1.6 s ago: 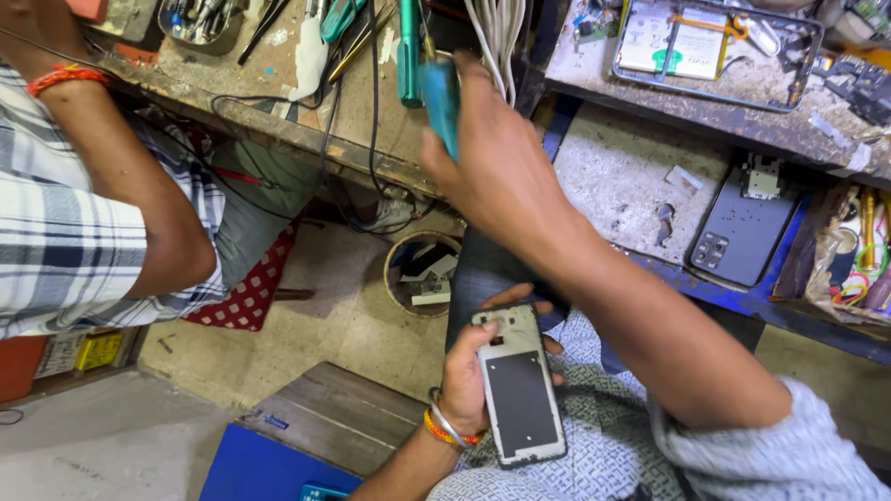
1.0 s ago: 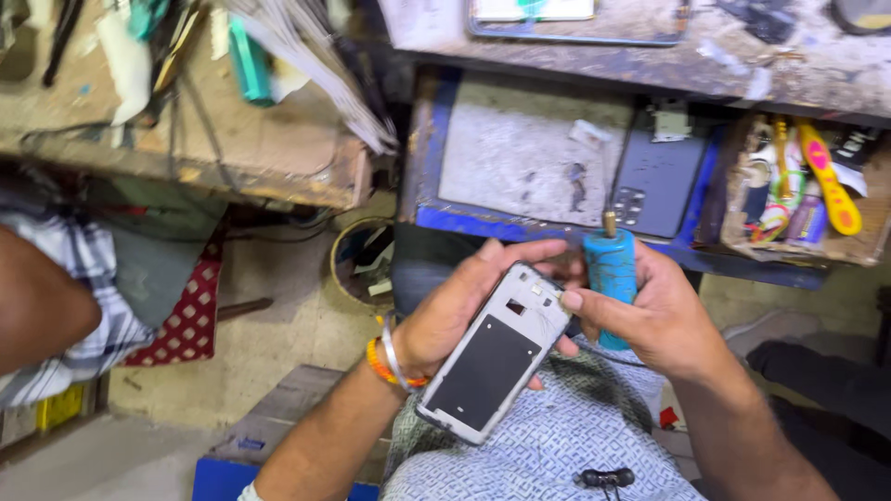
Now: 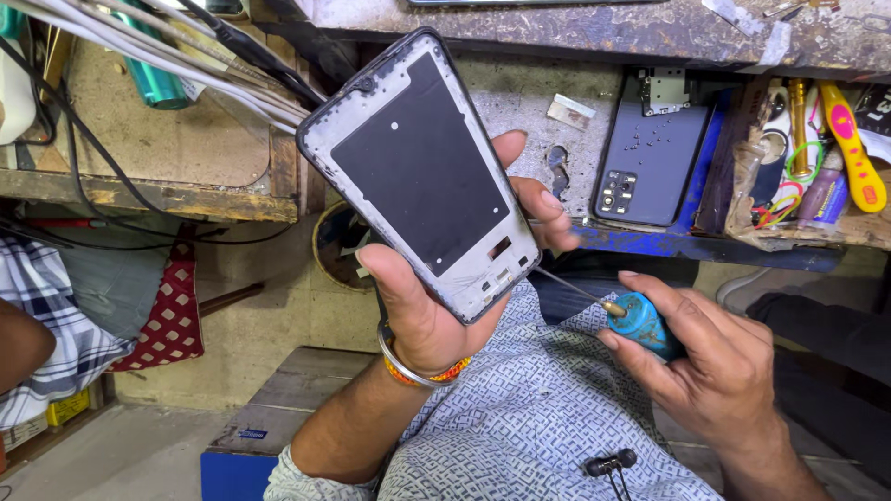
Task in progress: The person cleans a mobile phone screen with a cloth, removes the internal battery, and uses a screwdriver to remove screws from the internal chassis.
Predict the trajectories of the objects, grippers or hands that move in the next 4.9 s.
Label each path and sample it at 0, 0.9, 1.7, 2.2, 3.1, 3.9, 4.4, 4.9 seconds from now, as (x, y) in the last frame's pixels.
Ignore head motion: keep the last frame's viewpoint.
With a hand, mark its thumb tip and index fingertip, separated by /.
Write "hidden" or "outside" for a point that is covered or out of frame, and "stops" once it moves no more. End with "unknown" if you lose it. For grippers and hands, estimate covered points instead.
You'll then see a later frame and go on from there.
silver and black phone chassis: (429, 181) (468, 190) (481, 189) (462, 185) (430, 189) (429, 192) (436, 190) (442, 183)
blue-handled screwdriver: (629, 315) (624, 325) (622, 321) (628, 318) (628, 313) (621, 318) (607, 338) (584, 360)
left hand: (355, 258)/(503, 156) (368, 228)/(542, 183) (394, 206)/(553, 193) (372, 217)/(535, 186) (348, 258)/(504, 180) (349, 272)/(502, 185) (353, 273)/(504, 172) (348, 260)/(522, 170)
right hand: (604, 339)/(629, 278) (607, 341)/(624, 288) (617, 335)/(627, 287) (622, 325)/(637, 283) (605, 327)/(625, 279) (594, 335)/(616, 288) (594, 340)/(623, 295) (563, 378)/(583, 325)

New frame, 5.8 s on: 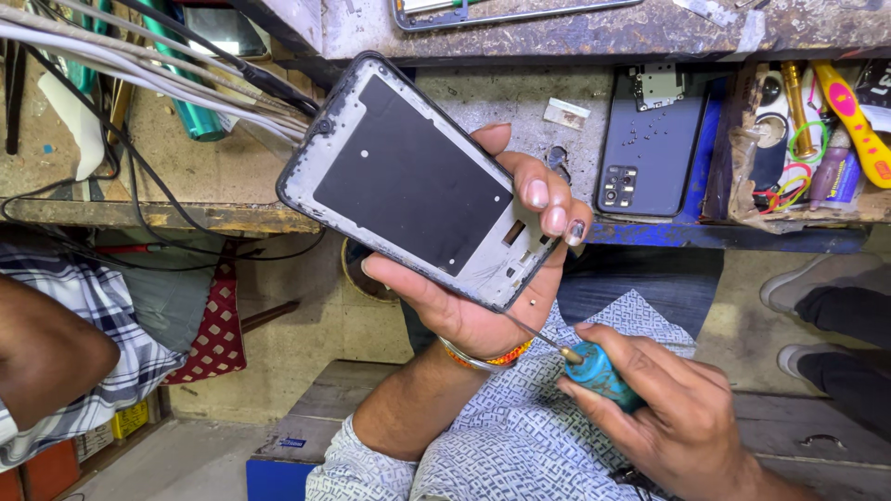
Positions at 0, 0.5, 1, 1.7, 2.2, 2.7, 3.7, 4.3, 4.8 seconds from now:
silver and black phone chassis: (425, 188) (447, 189) (483, 195) (492, 204) (512, 211) (535, 219) (535, 228) (570, 300) (511, 324)
blue-handled screwdriver: (588, 366) (570, 352) (573, 335) (577, 334) (599, 334) (583, 330) (601, 335) (705, 227) (644, 265)
left hand: (355, 278)/(497, 167) (383, 264)/(519, 166) (437, 273)/(530, 147) (451, 284)/(531, 145) (470, 285)/(555, 155) (510, 290)/(571, 161) (508, 293)/(571, 171) (484, 266)/(601, 319) (590, 364)/(526, 195)
right hand: (570, 383)/(589, 324) (544, 375)/(568, 310) (548, 357)/(577, 293) (554, 359)/(585, 292) (578, 353)/(610, 290) (560, 354)/(593, 292) (572, 356)/(603, 291) (650, 252)/(686, 208) (615, 264)/(614, 238)

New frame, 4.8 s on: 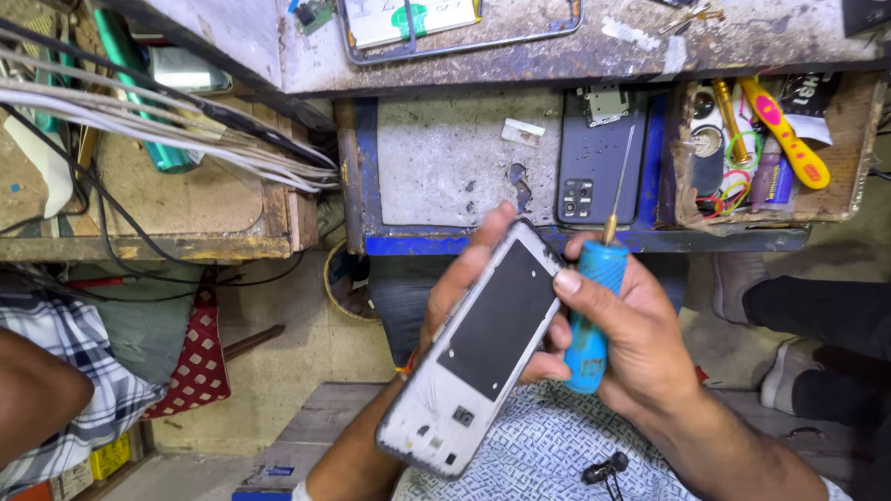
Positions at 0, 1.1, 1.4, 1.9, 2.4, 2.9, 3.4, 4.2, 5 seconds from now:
silver and black phone chassis: (476, 344) (452, 214) (491, 218) (504, 236) (544, 259) (548, 262) (548, 257) (493, 236) (425, 239)
blue-handled screwdriver: (600, 278) (641, 310) (683, 294) (680, 276) (708, 262) (682, 264) (666, 274) (651, 295) (629, 325)
left hand: (552, 378)/(480, 219) (389, 256)/(526, 242) (427, 258)/(543, 233) (451, 266)/(550, 232) (492, 283)/(578, 270) (496, 278)/(587, 282) (493, 274)/(588, 276) (421, 270)/(568, 244) (361, 306)/(526, 240)
right hand: (573, 279)/(571, 254) (643, 325)/(637, 268) (670, 285)/(679, 255) (682, 280)/(677, 235) (695, 243)/(683, 220) (689, 257)/(644, 236) (663, 258)/(630, 250) (654, 289)/(633, 265) (621, 330)/(621, 284)

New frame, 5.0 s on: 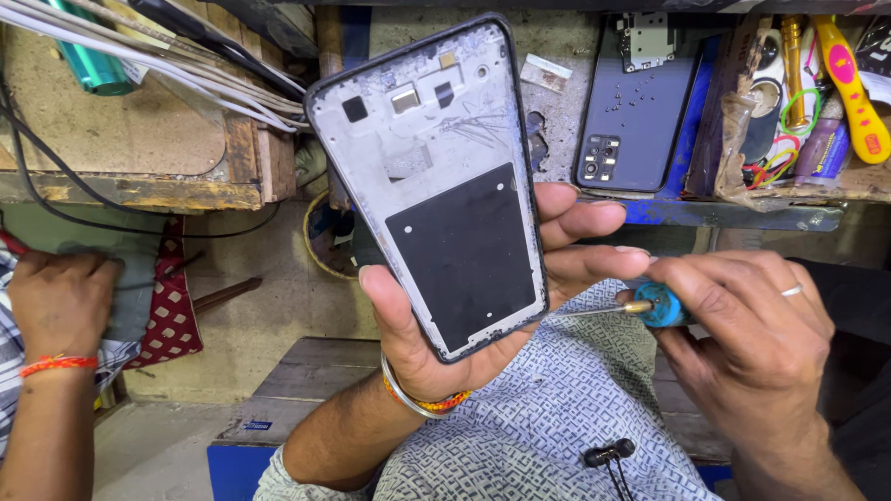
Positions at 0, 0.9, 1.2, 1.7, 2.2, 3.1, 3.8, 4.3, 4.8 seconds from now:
silver and black phone chassis: (439, 195) (399, 174) (391, 174) (405, 176) (462, 170) (524, 162) (479, 166) (445, 162) (420, 173)
blue-handled screwdriver: (657, 305) (626, 326) (614, 331) (596, 341) (605, 338) (616, 325) (611, 332) (621, 321) (592, 341)
left hand: (357, 276)/(558, 203) (333, 258)/(504, 169) (316, 264)/(490, 165) (326, 273)/(513, 159) (363, 220)/(554, 178) (422, 195)/(588, 171) (382, 213)/(562, 173) (351, 238)/(542, 173) (331, 258)/(523, 175)
right hand: (644, 309)/(655, 259) (584, 326)/(618, 278) (581, 332)/(608, 282) (576, 350)/(589, 299) (592, 342)/(597, 287) (611, 338)/(613, 277) (598, 338)/(603, 280) (605, 326)/(616, 278) (581, 343)/(593, 298)

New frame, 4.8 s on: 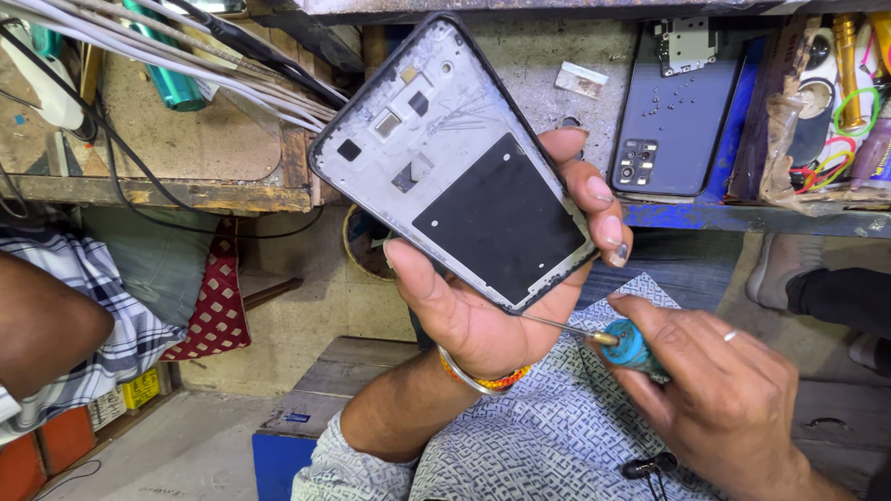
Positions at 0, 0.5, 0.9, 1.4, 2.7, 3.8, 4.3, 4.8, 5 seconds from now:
silver and black phone chassis: (457, 174) (439, 177) (433, 178) (434, 178) (438, 178) (436, 192) (445, 186) (431, 191) (439, 198)
blue-handled screwdriver: (622, 344) (591, 355) (593, 358) (592, 358) (584, 354) (578, 354) (580, 352) (646, 340) (635, 350)
left hand: (372, 252)/(556, 177) (357, 271)/(537, 176) (351, 260)/(533, 175) (352, 259)/(531, 176) (351, 258)/(534, 177) (349, 271)/(533, 188) (355, 255)/(540, 182) (368, 271)/(498, 150) (354, 271)/(499, 173)
right hand: (611, 347)/(624, 301) (561, 365)/(588, 313) (565, 370)/(591, 318) (566, 368)/(590, 318) (563, 364)/(583, 317) (552, 366)/(575, 318) (559, 364)/(582, 314) (601, 355)/(631, 292) (600, 359)/(620, 312)

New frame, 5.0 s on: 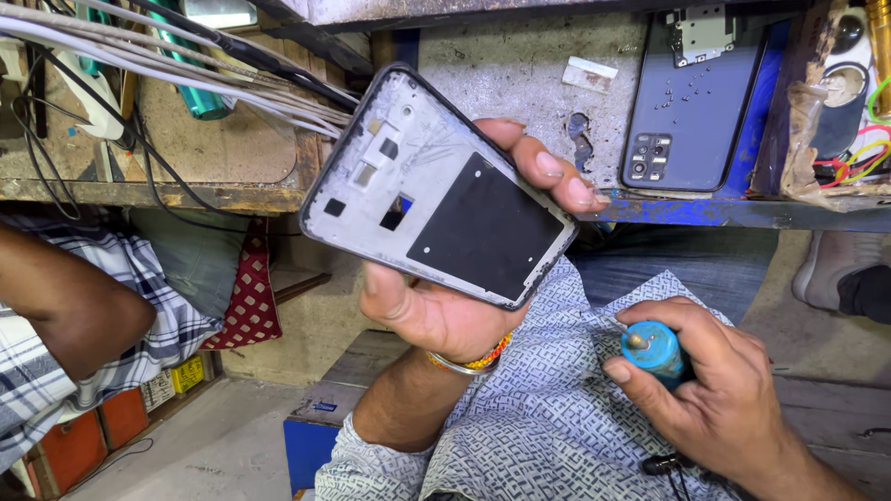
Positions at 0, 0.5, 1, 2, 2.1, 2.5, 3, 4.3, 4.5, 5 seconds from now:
silver and black phone chassis: (439, 198) (433, 205) (437, 193) (434, 200) (429, 203) (424, 217) (424, 231) (427, 241) (430, 238) (435, 234)
blue-handled screwdriver: (650, 348) (633, 335) (628, 331) (612, 347) (606, 349) (592, 355) (580, 356) (570, 353) stops
left hand: (357, 271)/(500, 171) (321, 285)/(504, 192) (327, 260)/(508, 177) (320, 252)/(500, 175) (313, 255)/(492, 180) (311, 273)/(477, 192) (311, 299)/(464, 203) (314, 319)/(471, 215) (314, 305)/(472, 211) (321, 292)/(481, 213)
right hand: (614, 357)/(635, 309) (590, 347)/(619, 291) (589, 343)/(616, 292) (577, 362)/(597, 305) (572, 365)/(591, 308) (556, 370)/(572, 318) (543, 372)/(559, 319) (533, 370)/(548, 316) stops

